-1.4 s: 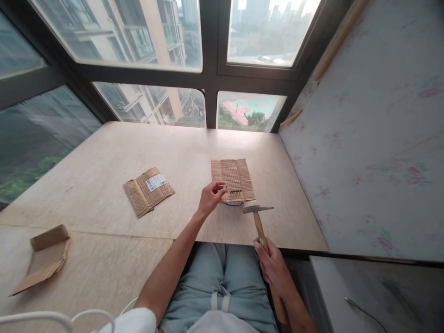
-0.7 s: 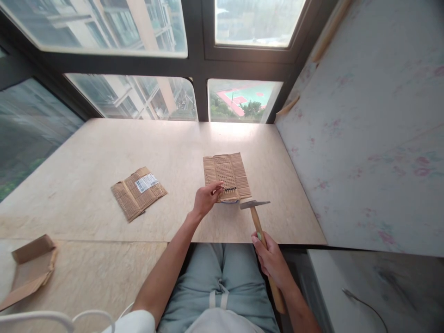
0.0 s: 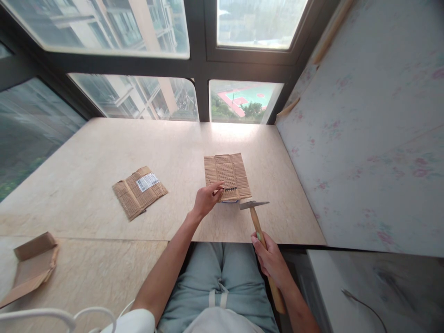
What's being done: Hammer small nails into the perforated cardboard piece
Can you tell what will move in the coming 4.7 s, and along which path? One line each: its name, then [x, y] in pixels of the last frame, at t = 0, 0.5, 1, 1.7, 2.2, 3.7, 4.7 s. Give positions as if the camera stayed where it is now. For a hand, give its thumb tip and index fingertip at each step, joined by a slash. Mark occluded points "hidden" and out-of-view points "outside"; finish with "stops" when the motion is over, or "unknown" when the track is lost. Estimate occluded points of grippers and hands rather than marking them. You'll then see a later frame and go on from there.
wooden-handled hammer: [262, 238] [261, 238] [262, 238] [244, 211] [242, 209] [244, 209] [247, 214]
right hand: [251, 236]/[252, 239] [251, 236]/[251, 240] [252, 236]/[252, 239] [240, 213]/[240, 220] [240, 212]/[238, 215] [241, 212]/[240, 214] [244, 218]/[243, 222]

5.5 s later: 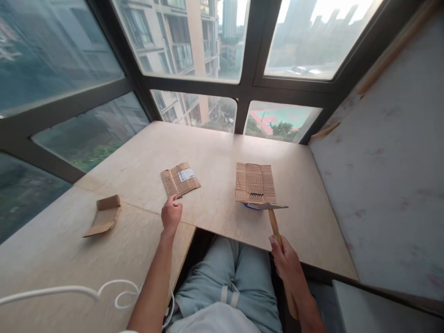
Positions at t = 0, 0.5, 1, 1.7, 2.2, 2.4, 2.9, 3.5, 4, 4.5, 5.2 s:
wooden-handled hammer: [278, 240] hidden hidden [267, 241] [273, 240] [275, 241] [278, 244] [278, 244] [278, 244] [278, 244] [273, 216]
small dark nail: hidden [179, 196] [174, 194] [213, 184] [244, 187] [248, 189] stops
left hand: [180, 202]/[179, 195] [179, 199]/[180, 195] [179, 195]/[177, 190] [217, 188]/[215, 182] [246, 190]/[245, 183] [249, 192]/[250, 184] stops

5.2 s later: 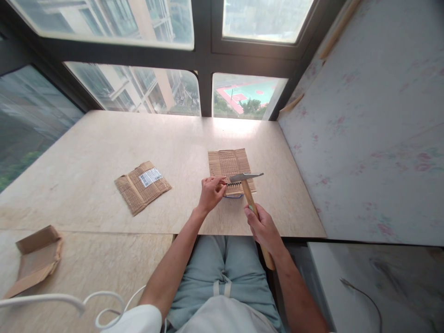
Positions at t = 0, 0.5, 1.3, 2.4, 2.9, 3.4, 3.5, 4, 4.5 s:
wooden-handled hammer: [253, 207] [254, 207] [244, 204] [247, 203] [260, 235] [272, 265] [268, 272] [242, 300] [220, 306]
left hand: [225, 186]/[227, 179] [225, 186]/[227, 179] [225, 186]/[226, 180] [224, 186]/[227, 179] [209, 191]/[208, 181] [212, 240]/[211, 233] [215, 248]/[215, 241] [231, 271]/[232, 257] [220, 261]/[223, 259]

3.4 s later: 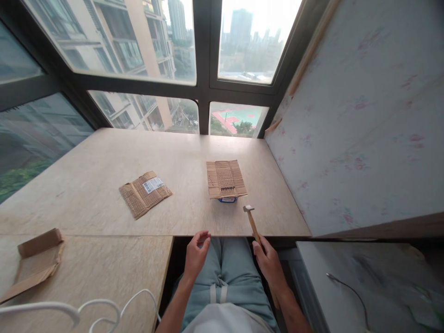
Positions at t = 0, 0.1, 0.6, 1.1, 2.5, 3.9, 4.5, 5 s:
wooden-handled hammer: [257, 239] [255, 242] [236, 262] [219, 268] [295, 221] [290, 208] [294, 216] [294, 216]
perforated cardboard piece with row of nails: [225, 179] [225, 179] [225, 179] [225, 179] [225, 179] [232, 180] [270, 191] [273, 191]
blue plastic container: [228, 199] [228, 199] [228, 199] [228, 199] [228, 199] [233, 198] [269, 210] [271, 211]
left hand: [209, 237]/[209, 233] [212, 244]/[212, 240] [226, 260]/[228, 252] [217, 254]/[220, 255] [239, 249]/[235, 245] [215, 174]/[227, 173] [247, 183]/[260, 183] [223, 233]/[225, 236]
right hand: [254, 243]/[252, 234] [252, 245]/[250, 235] [235, 272]/[232, 250] [224, 279]/[221, 260] [294, 231]/[292, 228] [293, 220]/[294, 217] [288, 224]/[290, 217] [217, 267]/[213, 262]

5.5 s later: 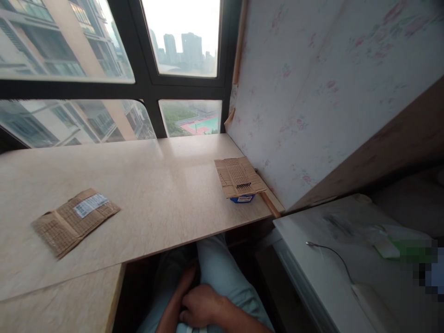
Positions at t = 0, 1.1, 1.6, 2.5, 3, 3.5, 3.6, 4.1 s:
perforated cardboard piece with row of nails: [239, 177] [239, 177] [239, 177] [223, 177] [133, 208] [134, 210] [134, 209] [59, 248]
blue plastic container: [241, 197] [241, 197] [241, 197] [227, 201] [142, 238] [137, 241] [135, 231] [135, 231]
left hand: [199, 265]/[196, 266] [199, 266]/[198, 270] [199, 245]/[200, 247] [212, 191]/[214, 189] [109, 233]/[114, 231] [108, 234]/[113, 232] [108, 233]/[115, 230] outside/[23, 290]
right hand: [179, 320]/[186, 314] [180, 321]/[185, 315] [252, 225]/[249, 225] [239, 188]/[240, 186] [153, 218]/[155, 215] [148, 221]/[151, 217] [150, 220]/[153, 217] [83, 258]/[94, 248]

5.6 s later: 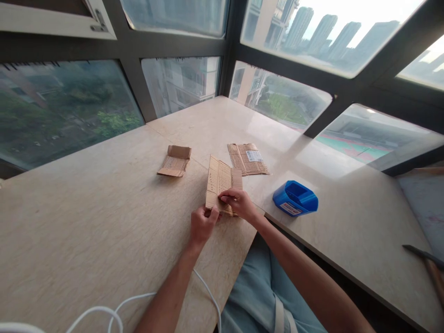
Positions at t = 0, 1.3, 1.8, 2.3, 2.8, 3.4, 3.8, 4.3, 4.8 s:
perforated cardboard piece with row of nails: [223, 184] [220, 185] [216, 172] [216, 175] [211, 178] [205, 179] [202, 179] [204, 179] [207, 178]
small dark nail: [221, 197] [233, 181] [238, 186] hidden hidden hidden [235, 185] stops
small dark nail: hidden hidden hidden [222, 192] [216, 195] [225, 186] [239, 189] [234, 185] hidden
left hand: [219, 207]/[219, 211] [216, 201]/[219, 210] [211, 197]/[212, 203] [213, 198]/[216, 208] [216, 199]/[216, 203] [212, 198]/[212, 202] [210, 198]/[209, 200] [210, 198]/[211, 201] [211, 199]/[214, 203]
right hand: [222, 197]/[217, 198] [236, 182]/[232, 181] [240, 188]/[234, 184] [221, 192]/[219, 191] [217, 195]/[217, 198] [229, 186]/[226, 189] [243, 178]/[240, 181] [238, 186]/[233, 182] [216, 194]/[216, 198]

